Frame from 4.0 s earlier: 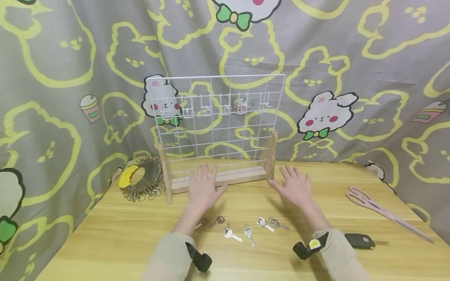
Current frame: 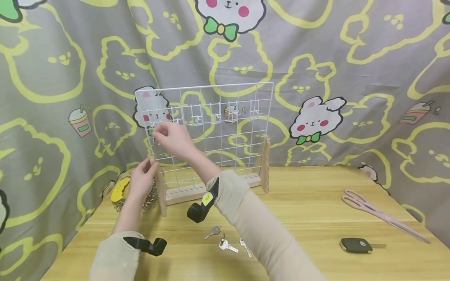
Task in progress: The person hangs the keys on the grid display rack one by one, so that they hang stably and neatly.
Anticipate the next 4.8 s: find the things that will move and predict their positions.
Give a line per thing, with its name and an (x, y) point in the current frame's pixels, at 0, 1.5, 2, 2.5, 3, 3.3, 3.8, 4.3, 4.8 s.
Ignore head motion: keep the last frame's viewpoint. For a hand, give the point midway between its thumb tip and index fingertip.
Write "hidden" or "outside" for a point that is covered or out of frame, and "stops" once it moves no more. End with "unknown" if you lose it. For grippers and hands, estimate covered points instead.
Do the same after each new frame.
silver key with ring: (228, 246) (228, 246) (228, 246) (228, 246) (228, 246) (228, 246) (228, 246) (228, 247) (226, 234)
right hand: (152, 134) (153, 129) (163, 138) (196, 154) (221, 191) (224, 213) (223, 236) (222, 240) (222, 227)

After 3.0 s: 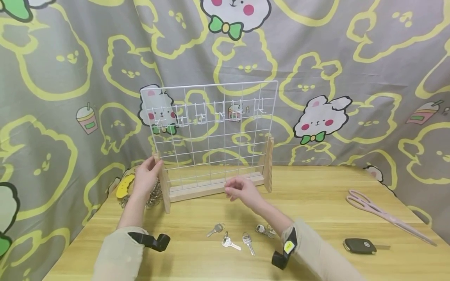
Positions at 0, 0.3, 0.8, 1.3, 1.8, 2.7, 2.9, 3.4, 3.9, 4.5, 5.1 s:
silver key with ring: (231, 244) (231, 244) (231, 244) (231, 245) (229, 233) (215, 183) (208, 174) (192, 154) (185, 140) (183, 135) (184, 132)
right hand: (224, 190) (227, 211) (226, 234) (225, 238) (225, 225) (214, 175) (206, 165) (187, 142) (182, 129) (182, 123) (187, 133)

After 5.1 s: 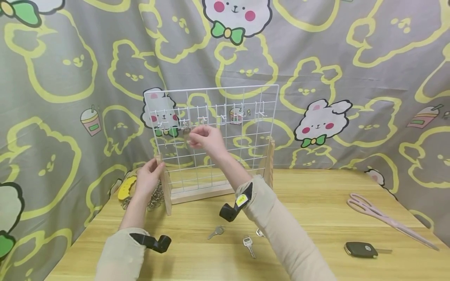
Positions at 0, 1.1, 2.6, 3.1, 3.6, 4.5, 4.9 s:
dull silver key with ring: (217, 232) (217, 232) (216, 231) (219, 230) (231, 213) (218, 172) (213, 155)
right hand: (189, 135) (229, 186) (221, 231) (222, 227) (224, 209) (216, 163) (210, 145)

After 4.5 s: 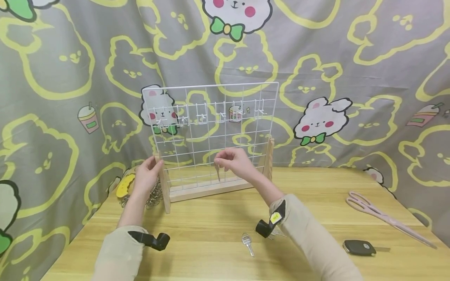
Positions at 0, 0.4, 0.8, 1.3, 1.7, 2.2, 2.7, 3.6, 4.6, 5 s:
dull silver key with ring: (217, 170) (212, 154) (209, 138) (208, 131) (207, 130) (206, 130) (203, 128) stops
right hand: (215, 161) (209, 143) (206, 129) (205, 120) (206, 118) (205, 120) (209, 131) (244, 173) (251, 226) (246, 234)

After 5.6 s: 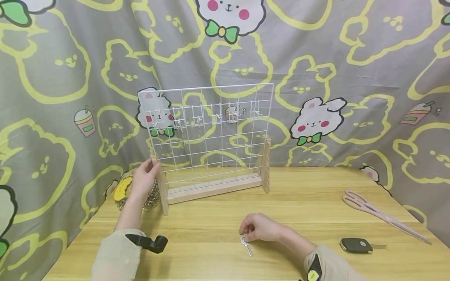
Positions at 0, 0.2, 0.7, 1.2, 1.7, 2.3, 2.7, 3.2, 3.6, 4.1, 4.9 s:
silver key with ring: (245, 244) (245, 244) (247, 244) (249, 242) (246, 213) (235, 171) (227, 149) (222, 131) stops
right hand: (243, 241) (244, 240) (245, 238) (247, 232) (245, 207) (236, 162) (226, 139) (222, 122) (222, 118) (222, 122) (238, 150)

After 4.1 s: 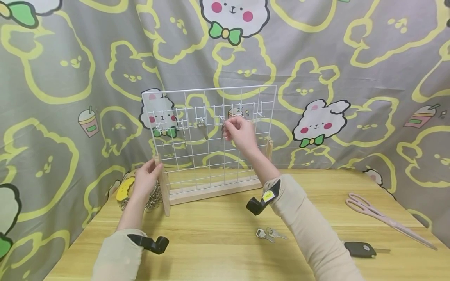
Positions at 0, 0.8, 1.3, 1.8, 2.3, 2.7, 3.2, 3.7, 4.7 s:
silver key with ring: (264, 234) (264, 234) (264, 234) (264, 234) (264, 234) (262, 233) (262, 233) (264, 234) (263, 211)
right hand: (225, 123) (240, 151) (254, 177) (264, 212) (264, 233) (264, 237) (264, 240) (264, 232) (267, 207)

